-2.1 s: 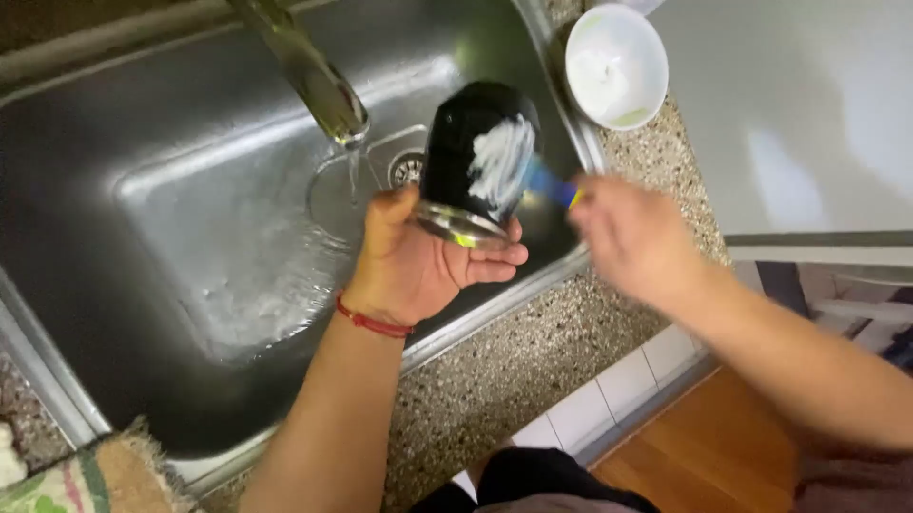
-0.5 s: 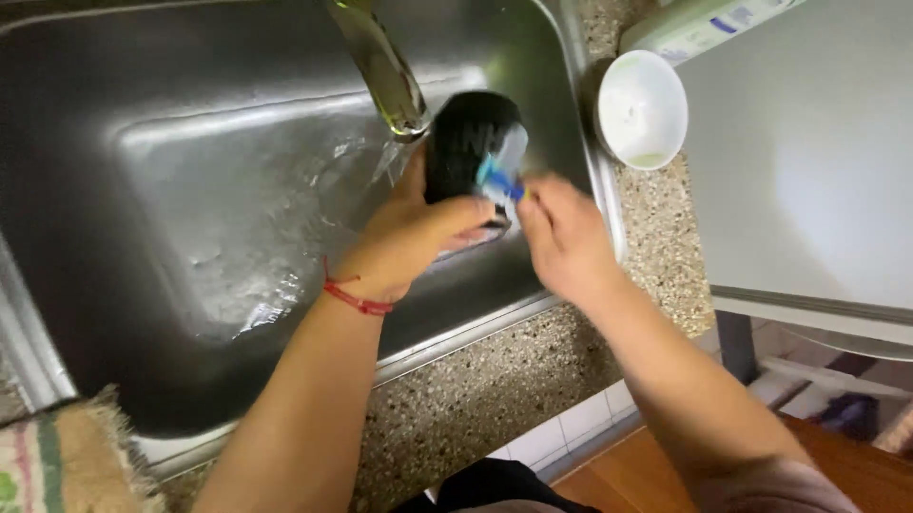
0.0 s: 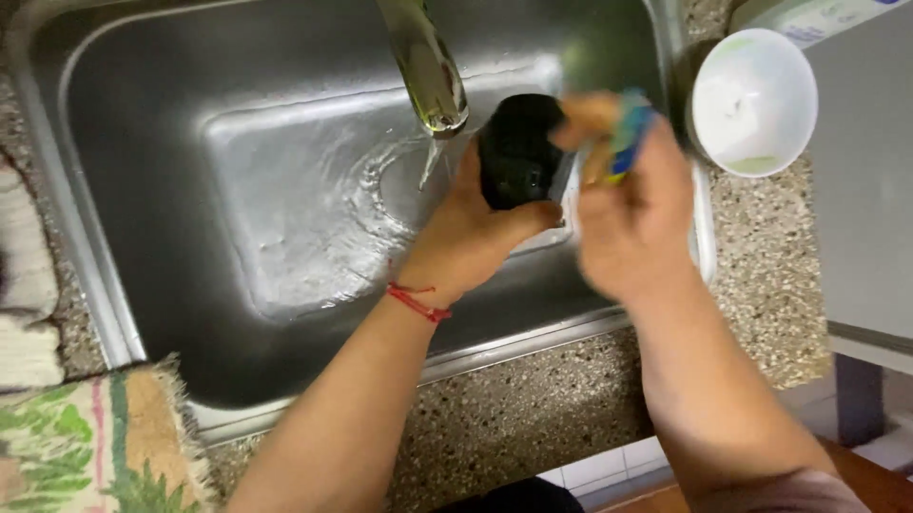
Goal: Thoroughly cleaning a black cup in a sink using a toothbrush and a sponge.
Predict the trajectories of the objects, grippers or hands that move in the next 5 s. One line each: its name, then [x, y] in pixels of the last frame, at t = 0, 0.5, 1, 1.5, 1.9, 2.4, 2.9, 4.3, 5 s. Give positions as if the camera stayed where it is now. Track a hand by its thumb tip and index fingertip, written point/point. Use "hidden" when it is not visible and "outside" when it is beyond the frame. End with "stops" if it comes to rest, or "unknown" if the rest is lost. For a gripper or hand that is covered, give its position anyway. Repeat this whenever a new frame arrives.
black cup with white lettering: [522, 154] [439, 124] [444, 118] [448, 129] [452, 125] [440, 125] [436, 137] [438, 134] [446, 131]
blue and yellow toothbrush: [626, 140] [448, 112] [469, 170] [493, 128] [475, 146] [493, 124] [492, 124] [480, 127] [476, 134]
left hand: [579, 202]/[513, 133] [461, 185]/[443, 109] [440, 183]/[437, 114] [421, 170]/[460, 180] [402, 156]/[473, 175] [427, 173]/[444, 157] [428, 189]/[435, 139] [421, 168]/[444, 179] [421, 157]/[452, 182]
right hand: [585, 191]/[576, 105] [451, 178]/[423, 86] [498, 177]/[505, 198] [524, 137]/[505, 165] [504, 146]/[478, 173] [507, 131]/[498, 140] [504, 124]/[501, 146] [506, 139]/[489, 161] [496, 140]/[481, 163]

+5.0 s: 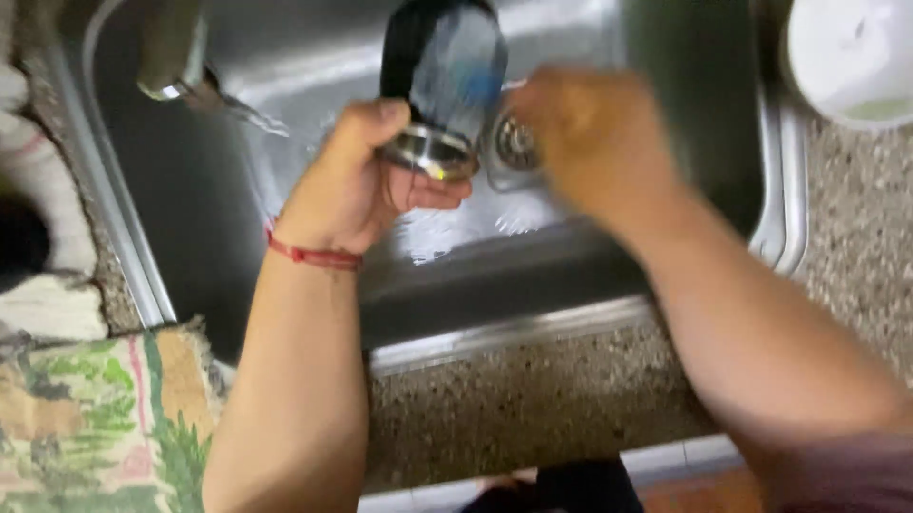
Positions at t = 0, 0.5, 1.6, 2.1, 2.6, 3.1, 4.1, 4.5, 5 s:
blue and yellow toothbrush: [494, 87] [507, 63] [504, 64] [498, 65] [478, 88] [475, 91] [462, 112] [494, 78] [482, 93]
left hand: [405, 115]/[455, 145] [431, 141]/[456, 91] [437, 150]/[448, 90] [442, 151]/[443, 81] [443, 149]/[437, 76] [442, 157]/[439, 91] [455, 171]/[414, 58] [465, 161]/[439, 67] [460, 164]/[444, 77]
right hand: [518, 93]/[502, 123] [529, 68]/[527, 113] [526, 71]/[513, 125] [528, 73]/[557, 132] [512, 98]/[528, 157] [514, 103]/[506, 148] [494, 122]/[520, 162] [514, 88]/[532, 131] [503, 94]/[543, 147]

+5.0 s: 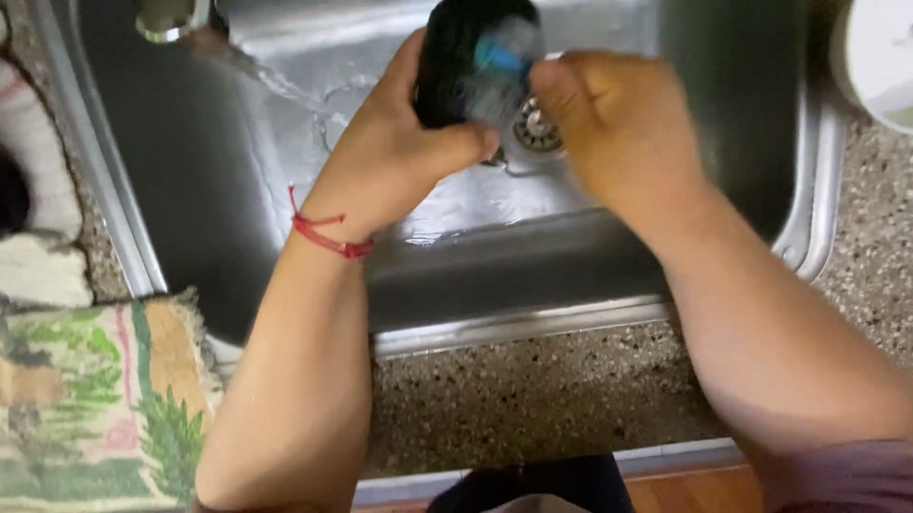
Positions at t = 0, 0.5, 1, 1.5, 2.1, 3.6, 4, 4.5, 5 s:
blue and yellow toothbrush: [516, 64] [530, 37] [535, 35] [523, 33] [480, 106] [484, 98] [502, 79] stops
left hand: [490, 140]/[476, 43] [479, 136]/[474, 34] [484, 144]/[472, 38] [483, 146]/[440, 1] [480, 144]/[446, 17] [479, 148]/[434, 13] [493, 142]/[453, 26] [487, 141]/[433, 21] [486, 146]/[427, 18]
right hand: [539, 66]/[576, 129] [553, 42]/[579, 117] [561, 39]/[594, 117] [552, 42]/[585, 113] [498, 104]/[538, 151] [501, 105]/[510, 149] [521, 82]/[557, 137] [526, 73]/[566, 131] [520, 73]/[568, 129]

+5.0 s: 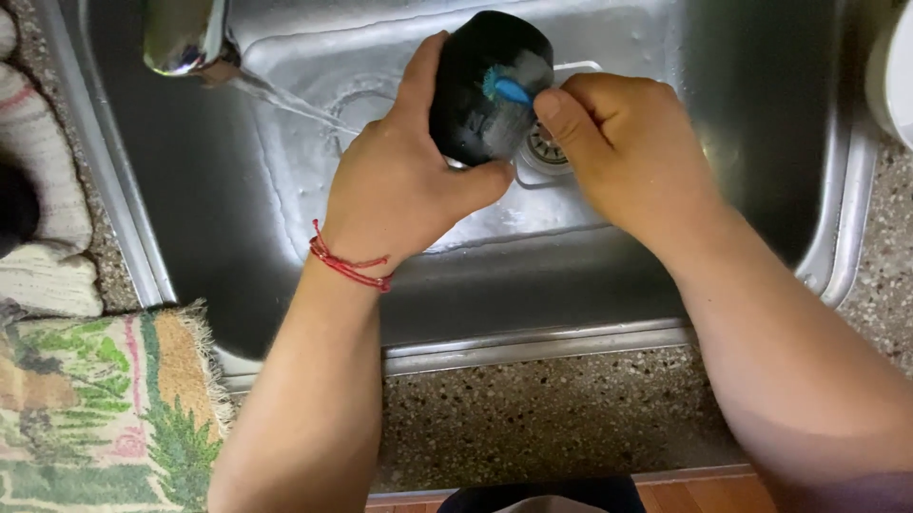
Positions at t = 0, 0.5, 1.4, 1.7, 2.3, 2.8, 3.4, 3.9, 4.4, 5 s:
blue and yellow toothbrush: [524, 95] [521, 95] [530, 84] [533, 73] [511, 107] [559, 54] [504, 122] [521, 89] stops
left hand: [502, 171]/[445, 37] [500, 167]/[453, 39] [502, 168]/[440, 22] [491, 160]/[425, 19] [495, 177]/[436, 24] [491, 171]/[439, 17] [493, 174]/[437, 25] [495, 173]/[439, 25] [492, 172]/[434, 20] [496, 177]/[442, 31]
right hand: [538, 95]/[585, 151] [537, 91]/[583, 151] [561, 96]/[550, 117] [537, 101]/[568, 143] [539, 115]/[530, 143] [577, 62]/[631, 122] [514, 129]/[562, 175] [545, 96]/[547, 133] [546, 94]/[543, 123] [545, 95]/[588, 144]

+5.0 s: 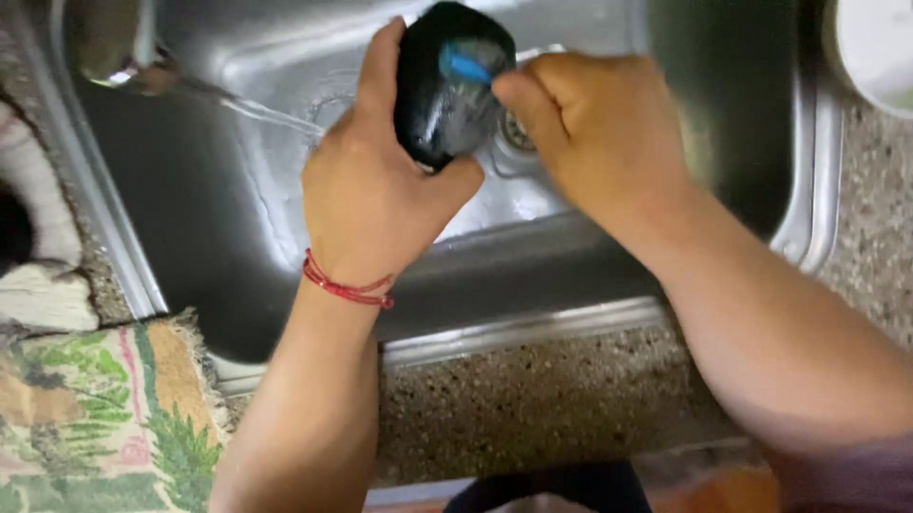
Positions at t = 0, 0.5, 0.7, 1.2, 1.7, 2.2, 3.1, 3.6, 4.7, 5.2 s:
black cup with white lettering: [452, 84] [438, 77] [452, 81] [431, 72] [438, 80] [435, 77] [461, 116] [470, 117] [433, 112] [430, 127]
blue and yellow toothbrush: [482, 74] [486, 78] [489, 71] [478, 83] [466, 96] [444, 140] [541, 15] [539, 16] [462, 119] [486, 98]
left hand: [460, 164]/[392, 25] [448, 155]/[365, 22] [463, 163]/[381, 22] [440, 154]/[355, 17] [450, 163]/[363, 23] [456, 150]/[366, 31] [471, 122]/[421, 17] [480, 128]/[431, 24] [485, 138]/[402, 38] [478, 148]/[406, 54]
right hand: [501, 79]/[550, 125] [506, 76]/[567, 131] [510, 71]/[560, 127] [499, 83]/[560, 136] [474, 106]/[497, 143] [460, 144]/[519, 169] [532, 54]/[521, 104] [544, 41]/[515, 107] [482, 127]/[525, 161] [505, 88]/[569, 134]

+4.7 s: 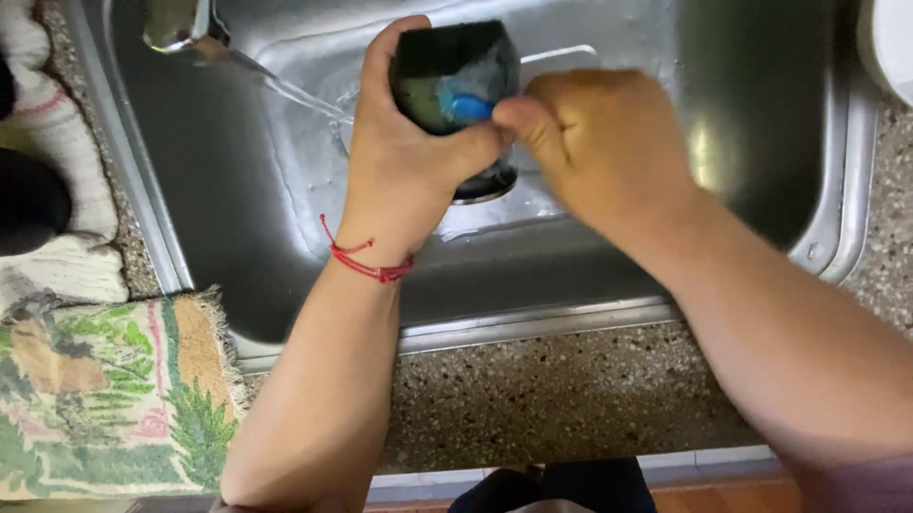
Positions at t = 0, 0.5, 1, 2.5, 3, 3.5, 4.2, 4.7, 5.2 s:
black cup with white lettering: [456, 103] [453, 117] [450, 118] [325, 106] [300, 104] [314, 112] [322, 98] [377, 96] [411, 131]
blue and yellow toothbrush: [485, 110] [509, 91] [502, 104] [539, 87] [384, 121] [362, 123] [441, 206] [446, 118] [471, 118]
left hand: [507, 129]/[430, 30] [500, 138]/[432, 46] [495, 143]/[426, 51] [234, 49]/[286, 64] [159, 33]/[247, 26] [273, 46]/[316, 31] [228, 51]/[270, 67] [357, 78]/[378, 11] [382, 80]/[415, 57]
right hand: [505, 116]/[545, 155] [529, 80]/[590, 130] [509, 91]/[555, 139] [505, 123]/[507, 117] [333, 82]/[348, 104] [315, 140]/[346, 25] [401, 148]/[381, 157] [459, 136]/[429, 15] [493, 119]/[507, 127]

